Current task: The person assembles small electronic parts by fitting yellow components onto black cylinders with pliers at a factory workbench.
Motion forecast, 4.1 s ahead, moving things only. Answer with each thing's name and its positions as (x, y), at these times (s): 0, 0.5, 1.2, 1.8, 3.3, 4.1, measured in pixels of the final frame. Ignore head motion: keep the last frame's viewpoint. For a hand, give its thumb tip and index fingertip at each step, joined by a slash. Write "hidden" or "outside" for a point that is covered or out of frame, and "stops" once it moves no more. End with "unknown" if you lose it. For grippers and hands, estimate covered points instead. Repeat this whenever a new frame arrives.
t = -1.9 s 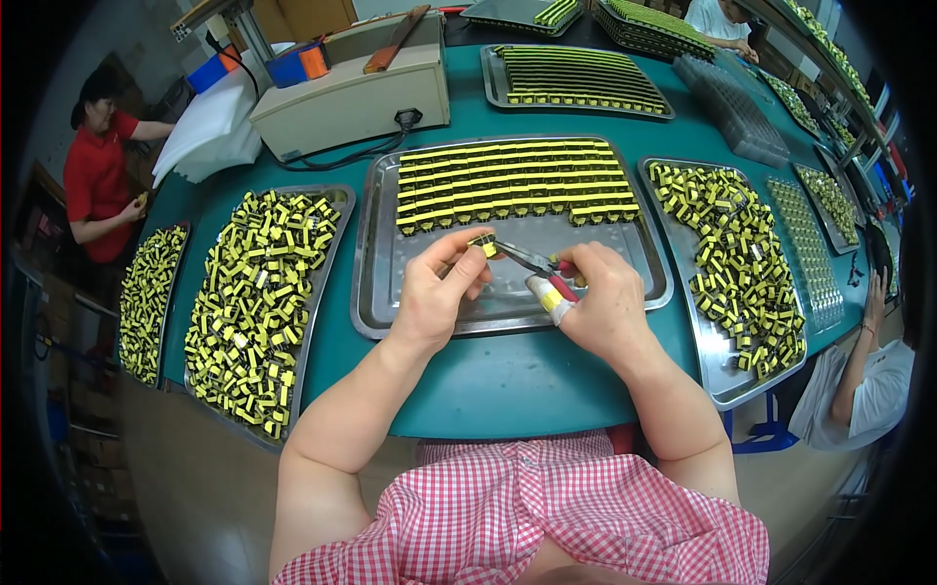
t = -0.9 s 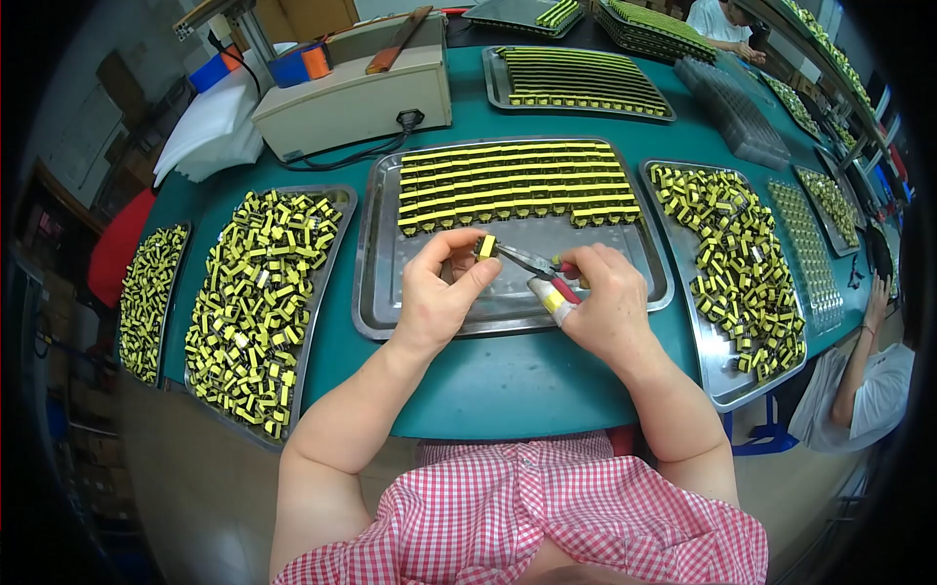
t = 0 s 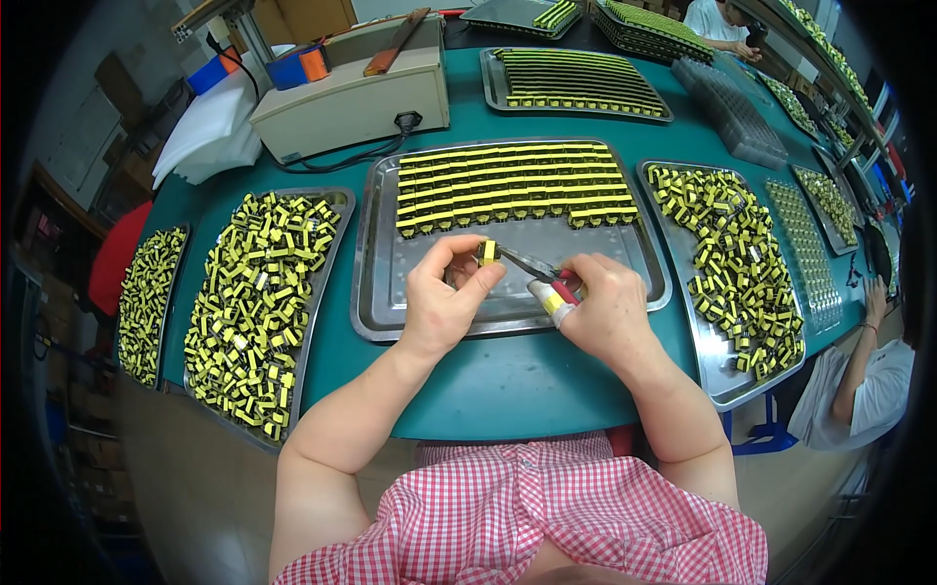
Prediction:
red-handled needle-nose pliers: (546, 275) (541, 267) (547, 270) (548, 265) (514, 343) (504, 350)
small yellow and black component: (488, 252) (482, 245) (488, 251) (488, 248) (502, 313) (496, 320)
small brown block: (451, 276) (448, 271) (451, 275) (454, 274) (477, 311) (485, 318)
left hand: (499, 272)/(484, 245) (490, 259)/(480, 232) (501, 269)/(486, 242) (496, 264)/(486, 240) (445, 235)/(511, 234) (460, 238)/(530, 244)
right hand: (542, 289)/(570, 279) (537, 285)/(563, 268) (546, 284)/(570, 270) (536, 278)/(560, 264) (525, 325)/(519, 301) (525, 334)/(516, 309)

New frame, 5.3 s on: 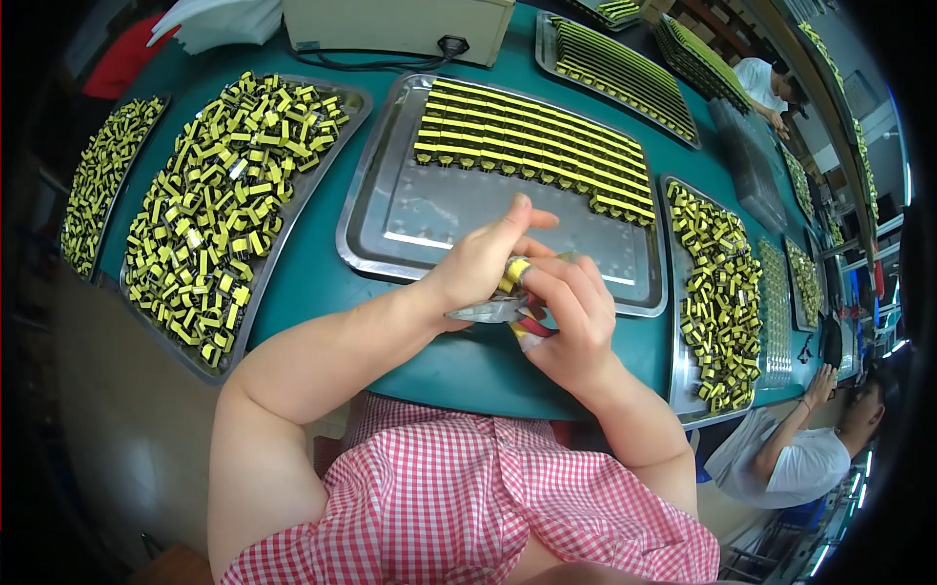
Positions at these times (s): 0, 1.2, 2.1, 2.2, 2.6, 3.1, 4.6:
red-handled needle-nose pliers: (504, 310) (616, 219) (559, 240) (557, 240) (545, 244) (628, 232) (724, 222)
small yellow and black component: (505, 281) (564, 227) (509, 191) (505, 186) (489, 188) hidden hidden
small brown block: hidden (493, 237) (464, 210) (461, 207) (450, 204) hidden hidden
left hand: (519, 195)/(558, 228) (543, 241)/(542, 209) (515, 214)/(507, 178) (513, 211)/(506, 174) (495, 207)/(488, 175) (526, 210)/(526, 187) (571, 186)/(569, 180)
right hand: (529, 305)/(528, 275) (594, 230)/(574, 212) (543, 250)/(565, 235) (543, 251)/(566, 236) (539, 258)/(566, 238) (614, 249)/(654, 225) (712, 220)/(724, 217)

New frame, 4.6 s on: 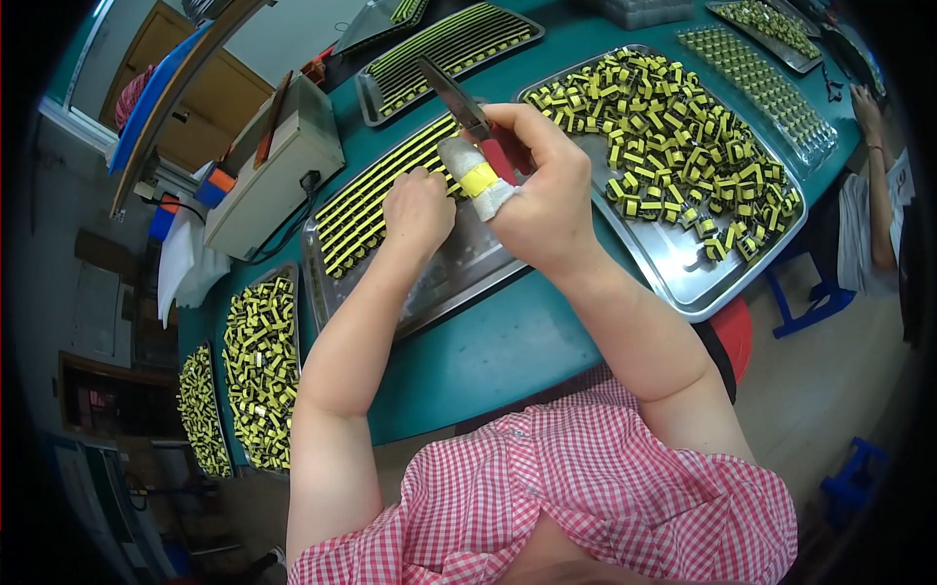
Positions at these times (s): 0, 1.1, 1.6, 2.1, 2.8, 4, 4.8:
red-handled needle-nose pliers: (476, 127) (601, 189) (612, 203) (390, 307) (418, 256) (430, 260) (428, 260)
small yellow and black component: hidden hidden (614, 185) (534, 216) (406, 270) (365, 272) (367, 275)
small brown block: hidden (390, 317) (396, 319) (389, 334) (378, 302) hidden hidden
left hand: (443, 194)/(441, 189) (412, 306)/(408, 303) (420, 311)/(413, 308) (371, 283)/(408, 279) (400, 282)/(399, 262) (379, 282)/(360, 266) (381, 282)/(358, 269)
right hand: (452, 149)/(477, 122) (623, 203)/(619, 187) (639, 207)/(634, 191) (420, 301)/(380, 277) (415, 284)/(415, 257) (441, 261)/(438, 237) (442, 268)/(436, 241)

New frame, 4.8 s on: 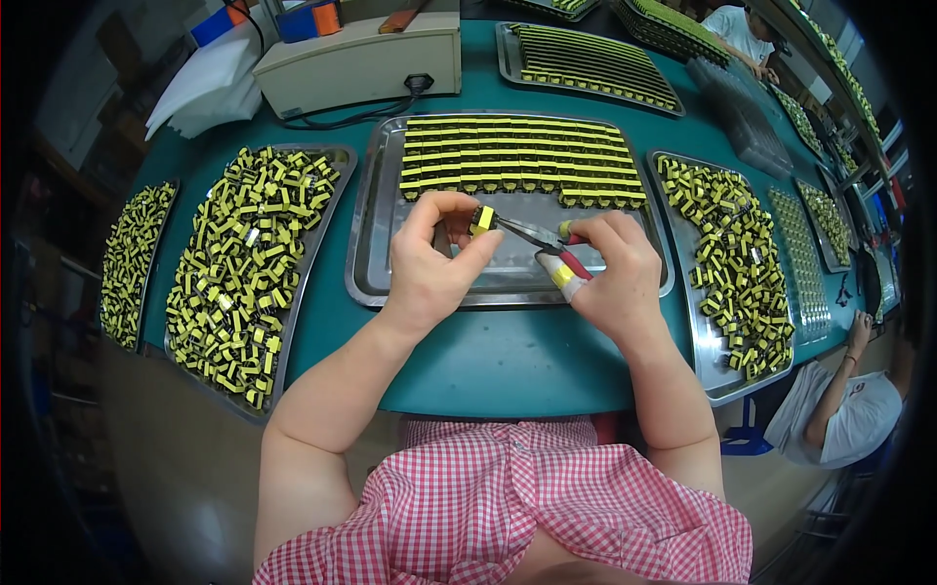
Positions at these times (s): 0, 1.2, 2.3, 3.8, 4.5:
right hand: (557, 259)/(577, 233) (557, 254)/(575, 226) (553, 266)/(577, 248) (528, 261)/(553, 244) (535, 267)/(558, 256)

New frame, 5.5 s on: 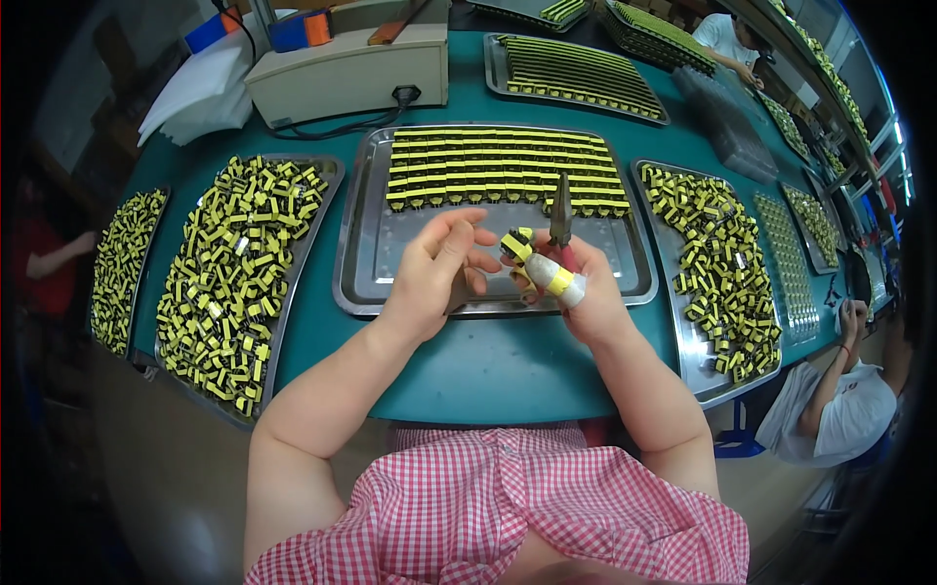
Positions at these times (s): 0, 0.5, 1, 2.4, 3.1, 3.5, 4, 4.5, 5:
red-handled needle-nose pliers: (561, 231) (548, 232) (549, 230) (539, 260) (535, 247) (542, 237) (543, 237) (554, 232) (521, 302)
small yellow and black component: (515, 246) (515, 253) (488, 238) (476, 232) (484, 232) (499, 244) (507, 250) (513, 253) (497, 274)
small brown block: hidden (450, 262) (443, 259) hidden (439, 252) (450, 261) (452, 265) (459, 268) (454, 283)
left hand: (464, 223)/(480, 212) (489, 256)/(496, 226) (491, 255)/(489, 229) (486, 252)/(468, 224) (484, 241)/(479, 219) (494, 256)/(495, 228) (500, 264)/(502, 231) (505, 271)/(514, 235) (428, 204)/(476, 205)
right hand: (532, 255)/(518, 239) (550, 246)/(510, 257) (530, 250)/(521, 249) (543, 273)/(559, 255) (513, 267)/(517, 262) (533, 248)/(498, 251) (532, 250)/(502, 257) (553, 247)/(506, 250) (508, 296)/(514, 259)

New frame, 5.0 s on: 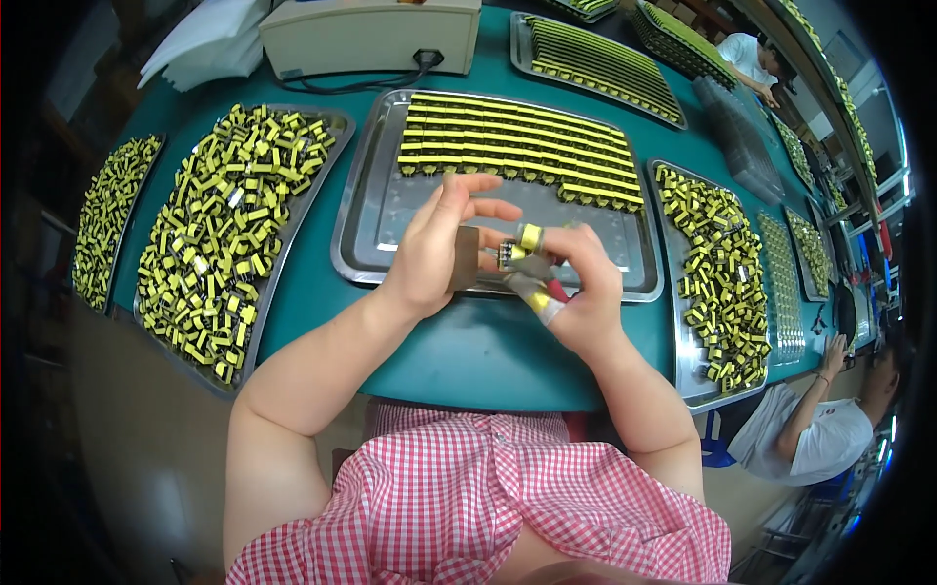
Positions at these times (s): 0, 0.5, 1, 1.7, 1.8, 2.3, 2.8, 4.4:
red-handled needle-nose pliers: (533, 287) (515, 309) (504, 311) (494, 320) (496, 319) (484, 317) (588, 211) (472, 280)
small yellow and black component: (511, 254) (499, 276) (494, 281) (490, 287) (492, 286) (485, 286) (544, 219) hidden
small brown block: (464, 259) (477, 270) (477, 283) (478, 279) (479, 278) (475, 258) (471, 238) hidden
left hand: (449, 172)/(495, 180) (456, 187)/(512, 183) (469, 195)/(518, 188) (468, 189)/(532, 207) (467, 188)/(536, 207) (483, 201)/(537, 216) (512, 246)/(516, 206) (528, 189)/(533, 177)
right hand: (519, 279)/(532, 241) (519, 295)/(518, 271) (518, 296)/(519, 271) (520, 306)/(514, 278) (518, 308)/(516, 278) (513, 311)/(506, 278) (554, 235)/(547, 205) (490, 294)/(510, 264)

